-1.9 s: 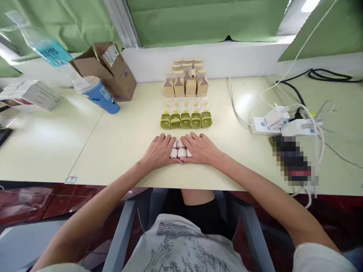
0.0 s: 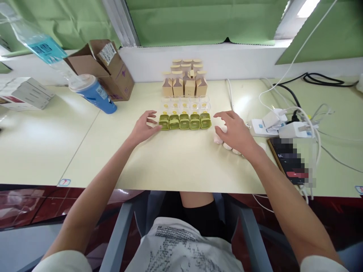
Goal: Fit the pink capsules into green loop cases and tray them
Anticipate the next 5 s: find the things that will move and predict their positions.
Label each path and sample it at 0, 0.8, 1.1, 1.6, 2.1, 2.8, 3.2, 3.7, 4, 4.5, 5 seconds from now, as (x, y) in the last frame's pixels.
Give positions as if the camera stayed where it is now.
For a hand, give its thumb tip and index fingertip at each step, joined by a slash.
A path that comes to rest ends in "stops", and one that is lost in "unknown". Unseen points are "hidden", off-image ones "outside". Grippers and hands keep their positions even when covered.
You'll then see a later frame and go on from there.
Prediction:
bunch of pink capsules: (228, 143) (228, 143) (228, 143) (228, 143) (228, 143) (228, 143) (239, 142) (240, 142) (240, 142) (239, 141) (233, 142)
bunch of green loop cases: (184, 122) (183, 123) (182, 122) (180, 124) (176, 143) (182, 147) stops
left hand: (160, 126)/(156, 114) (160, 129)/(160, 120) (173, 129)/(172, 116) (179, 131)/(179, 117) (176, 151)/(177, 136) (213, 141)/(220, 126) (215, 139)/(227, 133) (215, 143)/(227, 130) (229, 155)/(237, 131) (232, 150)/(231, 137) (227, 149)/(228, 136)
right hand: (218, 127)/(213, 117) (207, 127)/(201, 117) (195, 125)/(196, 114) (185, 129)/(188, 117) (179, 150)/(182, 134) (240, 151)/(250, 133) (234, 150)/(245, 132) (233, 151)/(244, 132) (233, 149)/(246, 132) (233, 146)/(243, 138) (229, 150)/(240, 132)

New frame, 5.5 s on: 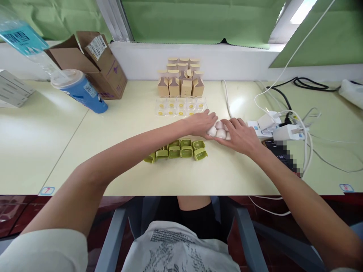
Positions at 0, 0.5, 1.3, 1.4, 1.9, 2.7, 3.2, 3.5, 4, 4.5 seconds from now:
bunch of pink capsules: (220, 130) (176, 124) (181, 125) (181, 124) stops
left hand: (213, 137)/(211, 125) (173, 134)/(169, 122) (178, 137)/(181, 114) (177, 137)/(180, 113) (172, 135)/(170, 124) (173, 129)/(173, 122) (172, 128)/(172, 124) (171, 128)/(172, 124) (166, 123)/(164, 116) (166, 123)/(166, 120)
right hand: (216, 136)/(221, 123) (177, 131)/(181, 117) (177, 135)/(180, 117) (177, 135)/(180, 117) (192, 136)/(195, 124) (188, 129)/(192, 121) (197, 126)/(201, 119) (196, 136)/(198, 140) stops

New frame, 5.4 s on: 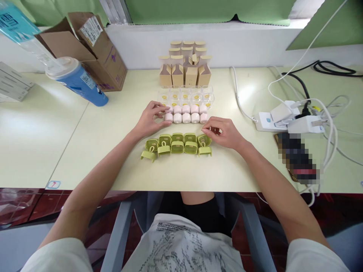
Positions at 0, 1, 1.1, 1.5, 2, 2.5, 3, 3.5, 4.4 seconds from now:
bunch of green loop cases: (177, 144) (190, 147) (197, 146) (225, 142) (231, 142) stops
green plastic case: hidden hidden hidden (184, 141) (184, 146) (182, 135) (178, 132) (187, 136) (162, 130)
left hand: (172, 123)/(169, 109) (181, 162)/(179, 132) (189, 162)/(188, 133) (190, 148)/(189, 130) (173, 145)/(176, 142) (184, 154)/(184, 125) (180, 134)/(189, 113) (188, 141)/(196, 120) (162, 136)/(158, 133)
right hand: (203, 131)/(204, 134) (179, 156)/(175, 134) (188, 153)/(183, 134) (210, 151)/(205, 131) (180, 157)/(179, 148) (180, 142)/(180, 133) (188, 134)/(177, 129) (192, 131)/(189, 136) (172, 164)/(178, 162)

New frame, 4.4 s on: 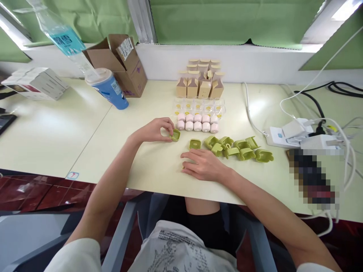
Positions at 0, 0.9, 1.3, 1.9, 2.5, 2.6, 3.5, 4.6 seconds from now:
green plastic case: (175, 135) (173, 135) (188, 137) stops
green plastic case: (195, 144) (199, 144) (204, 146) (201, 142) (170, 123) (159, 125) (171, 135) hidden
green plastic case: hidden hidden hidden hidden hidden hidden (212, 146) (199, 135)
left hand: (175, 141)/(171, 138) (176, 143)/(177, 119) (203, 158)/(210, 137) (200, 153)/(208, 132) (170, 130)/(170, 119) (162, 131)/(162, 121) (173, 141)/(178, 125) (207, 149)/(205, 128)
right hand: (182, 168)/(187, 166) (195, 147)/(192, 137) (204, 140)/(205, 142) (204, 141)/(200, 142) (201, 146)/(202, 148) (192, 154)/(193, 156) (212, 138)/(213, 142) (204, 136)/(204, 135)

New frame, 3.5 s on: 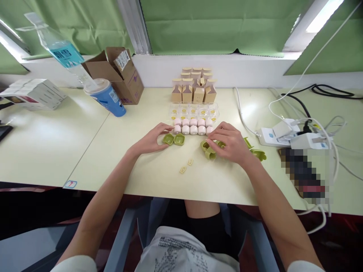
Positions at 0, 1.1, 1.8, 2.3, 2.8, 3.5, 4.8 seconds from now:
green plastic case: (208, 148) (195, 138) (198, 144) (176, 122) (183, 126) (196, 144) (196, 144)
green plastic case: hidden hidden hidden (192, 141) (194, 142) (214, 128) (195, 140)
left hand: (171, 145)/(175, 129) (203, 151)/(200, 131) (204, 152)/(199, 139) (183, 128)/(178, 113) (183, 130)/(187, 120) (191, 145)/(200, 135) (198, 151)/(196, 132)
right hand: (207, 140)/(208, 144) (199, 139)/(200, 138) (203, 142)/(198, 142) (198, 155)/(197, 160) (193, 148)/(196, 147) (209, 134)/(219, 123) (200, 142)/(201, 140)

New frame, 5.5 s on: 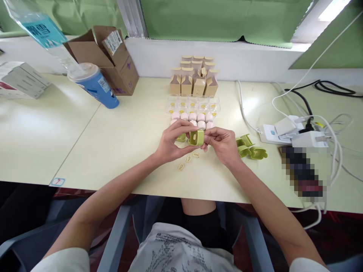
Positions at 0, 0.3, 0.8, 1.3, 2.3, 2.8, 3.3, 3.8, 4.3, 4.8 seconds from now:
green plastic case: (197, 138) (192, 136) (192, 138) (189, 127) (201, 137) (204, 136) (207, 135) stops
green plastic case: hidden hidden hidden hidden hidden hidden (220, 143) (232, 116) (215, 74) (209, 87)
small yellow loop: hidden hidden (199, 135) (204, 157) stops
left hand: (200, 148)/(201, 130) (193, 139)/(200, 129) (190, 138)/(201, 128) (192, 135)/(190, 118) (171, 138)/(170, 135) (174, 138)/(173, 136) (179, 138)/(183, 139) (191, 125)/(193, 126) (211, 70)/(204, 74) (198, 82)/(199, 90)
right hand: (200, 138)/(202, 137) (204, 132)/(201, 131) (200, 136)/(197, 136) (203, 144)/(201, 144) (201, 141)/(195, 141) (209, 139)/(199, 140) (221, 134)/(222, 126) (227, 120)/(228, 106) (212, 87)/(215, 60) (208, 93)/(208, 72)

